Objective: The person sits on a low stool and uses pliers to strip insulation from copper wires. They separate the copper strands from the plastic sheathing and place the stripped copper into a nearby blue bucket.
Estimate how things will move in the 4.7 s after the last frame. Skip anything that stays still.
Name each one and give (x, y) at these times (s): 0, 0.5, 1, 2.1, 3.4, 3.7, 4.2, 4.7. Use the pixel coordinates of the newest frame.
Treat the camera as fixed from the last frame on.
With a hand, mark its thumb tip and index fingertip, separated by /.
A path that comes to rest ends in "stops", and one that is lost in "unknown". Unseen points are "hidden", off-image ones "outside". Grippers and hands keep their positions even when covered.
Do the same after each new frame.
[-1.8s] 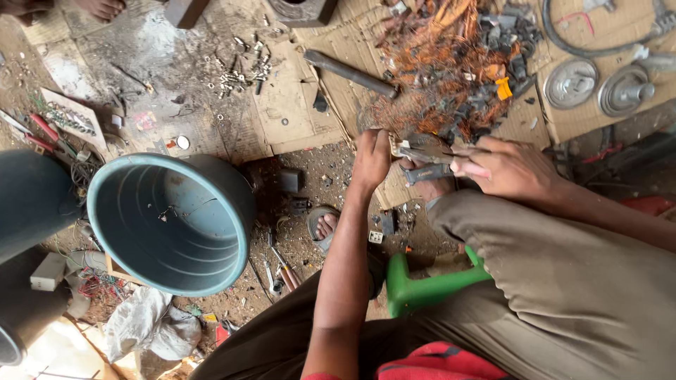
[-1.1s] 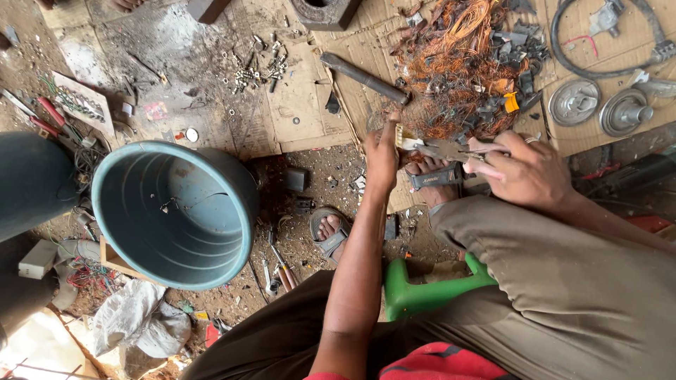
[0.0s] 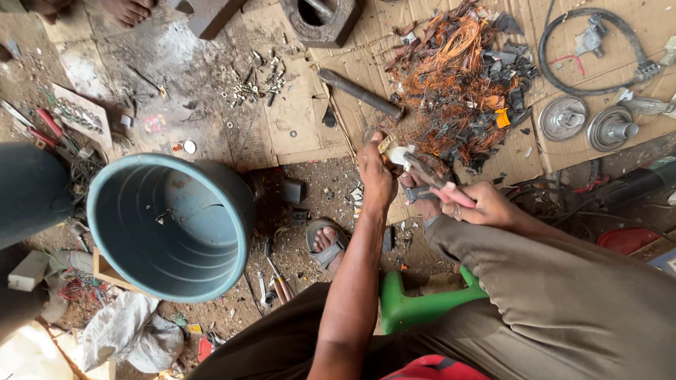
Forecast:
pink-handled pliers: (436, 183) (449, 170) (457, 155) (466, 159) (543, 169) stops
small white plastic bobbin: (396, 154) (417, 132) (419, 133) (417, 139) (450, 156) (452, 156) (450, 157) (458, 147)
small bundle of copper wire: hidden hidden (427, 149) (400, 155) (424, 163) (424, 162) (427, 169) (433, 159)
left hand: (375, 140)/(385, 137) (388, 125)/(407, 137) (407, 144)/(414, 142) (417, 153)/(405, 146) (430, 167)/(431, 164) (431, 161)/(428, 154) (439, 169)/(434, 164) (440, 167)/(430, 145)
right hand: (446, 208)/(439, 197) (449, 195)/(448, 197) (456, 184)/(453, 187) (466, 185)/(475, 179) (452, 170)/(450, 145) (456, 168)/(451, 147) (462, 162)/(452, 145) (465, 161)/(459, 146)

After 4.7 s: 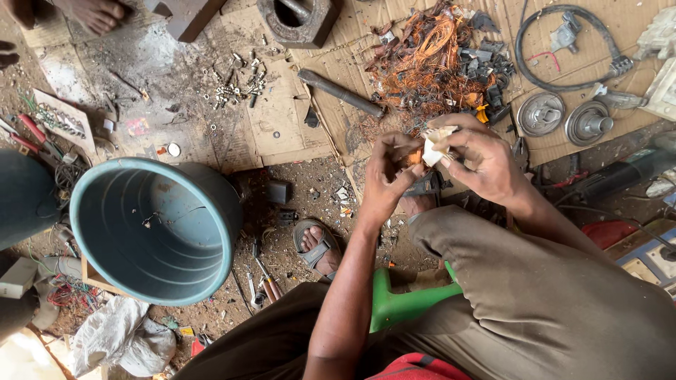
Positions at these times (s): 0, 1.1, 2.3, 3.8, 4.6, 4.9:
small white plastic bobbin: (436, 146) (425, 164) (427, 167) (423, 158) (430, 156) (425, 163)
small bundle of copper wire: (412, 158) (403, 163) hidden hidden (403, 166) (395, 165)
left hand: (419, 166)/(409, 144) (407, 171)/(413, 154) (415, 176)/(409, 162) (406, 156)/(409, 155) (424, 176)/(417, 150) (416, 169)/(406, 154)
right hand: (443, 159)/(437, 145) (430, 172)/(425, 158) (429, 184)/(421, 177) (428, 176)/(418, 168) (429, 170)/(435, 160) (427, 173)/(423, 150)

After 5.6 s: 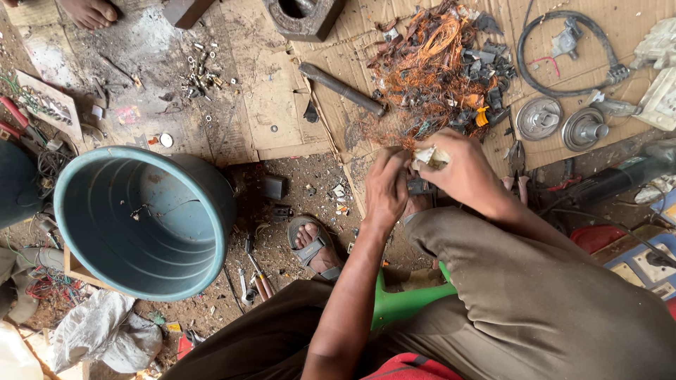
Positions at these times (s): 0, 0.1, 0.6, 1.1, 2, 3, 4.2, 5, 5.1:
small bundle of copper wire: (403, 158) (404, 157) (410, 154) (411, 161) (403, 174) (404, 168) stops
left hand: (400, 163)/(407, 158) (399, 169)/(407, 160) (411, 161)/(408, 164) (411, 161)/(417, 165) (409, 166)/(413, 164) (414, 175)/(415, 159) (413, 161)/(415, 164) (403, 155)/(407, 156) (395, 151)/(401, 151)
right hand: (417, 168)/(418, 146) (423, 164)/(419, 146) (431, 164)/(426, 138) (431, 161)/(431, 140) (430, 179)/(419, 159) (439, 158)/(440, 129) (448, 174)/(442, 146) (437, 157)/(442, 143) (436, 163)/(439, 147)

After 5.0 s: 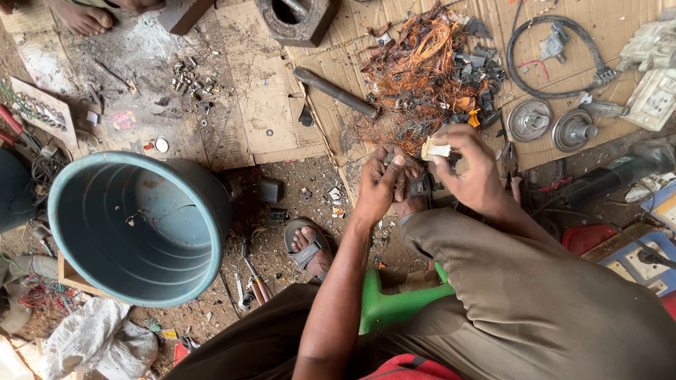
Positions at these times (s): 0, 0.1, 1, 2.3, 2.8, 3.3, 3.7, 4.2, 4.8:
dark metal rod: (336, 93) (336, 93) (336, 93) (336, 93) (330, 92) (576, 25) (594, 67) (544, 57) (617, 8)
small bundle of copper wire: (400, 169) (398, 165) (400, 169) (381, 148) (384, 157) (385, 161) (387, 155) (375, 156) (366, 158)
left hand: (400, 155)/(404, 156) (392, 151)/(397, 151) (403, 166)/(410, 169) (390, 148)/(375, 138) (401, 158)/(395, 144) (394, 155)/(386, 143) (387, 142)/(391, 144) (356, 139)/(379, 144) (351, 143)/(363, 149)
right hand: (434, 157)/(439, 142) (433, 163)/(436, 146) (443, 151)/(445, 129) (408, 165)/(397, 155) (337, 88)/(335, 77) (538, 41)/(551, 16) (581, 78)/(592, 71) (517, 62)/(527, 41) (609, 32)/(616, 5)

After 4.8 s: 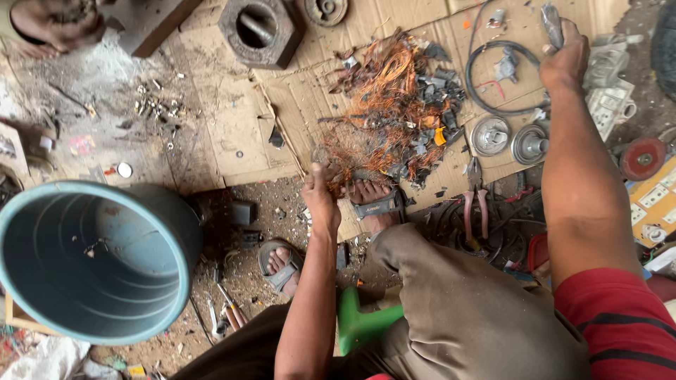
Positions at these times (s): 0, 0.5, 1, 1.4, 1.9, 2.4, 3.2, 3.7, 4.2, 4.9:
dark metal rod: (552, 30) (534, 75) stops
small bundle of copper wire: (332, 179) (334, 168) (333, 174) (334, 178) (357, 167) (377, 164) (376, 140) (342, 131) (316, 131) (300, 121)
large tangle of copper wire: (386, 106) (386, 106) (377, 116) (378, 118) (382, 107) (385, 112) (398, 104) (368, 118) (397, 95) (397, 95)
flat copper sheet: hidden hidden hidden hidden hidden hidden (470, 91) (382, 135) (407, 147) (437, 132)
left hand: (315, 166)/(329, 171) (348, 157)/(325, 152) (331, 165)/(330, 150) (325, 169)/(328, 155) (334, 163)/(349, 150) (372, 173)/(379, 150) (382, 146)/(378, 129) (354, 143)/(334, 113) (310, 122)/(292, 123) (306, 111)/(277, 111)
right hand: (549, 49)/(552, 24) (426, 64)/(412, 57) (407, 82)/(404, 77) (399, 91)/(385, 72) (396, 169)/(389, 135) (399, 141)/(409, 128) (439, 104)/(451, 80) (365, 142)/(377, 113) (426, 135)/(425, 137) (457, 134)/(449, 125)

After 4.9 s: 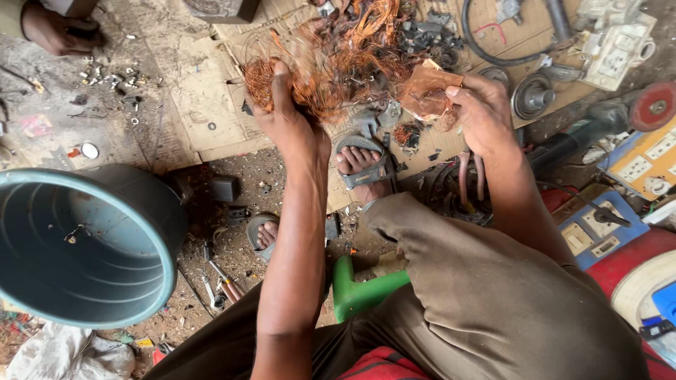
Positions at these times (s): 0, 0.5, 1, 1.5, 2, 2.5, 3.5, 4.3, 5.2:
small bundle of copper wire: (277, 84) (350, 93) (348, 95) (311, 112) (316, 121) (314, 122) (282, 118) (280, 136) (298, 156)
large tangle of copper wire: (359, 44) (359, 44) (359, 44) (359, 44) (359, 44) (359, 44) (424, 59) (392, 72) (346, 73)
flat copper sheet: (430, 92) (401, 82) (379, 89) (320, 70) (324, 84) (322, 82) (276, 50) (294, 96) (289, 115)
left hand: (280, 73)/(251, 74) (384, 130)/(340, 65) (385, 105)/(350, 58) (298, 77)/(304, 78) (303, 89)/(306, 85) (303, 90)/(306, 88) (243, 80)/(249, 62) (275, 113)/(276, 105) (267, 138)/(267, 126)
right hand: (453, 94)/(444, 84) (421, 91)/(409, 81) (394, 101)/(384, 94) (416, 140)/(415, 134) (429, 132)/(431, 123) (416, 152)/(416, 138) (449, 89)/(449, 80) (361, 126)/(362, 79) (359, 119)/(351, 86)

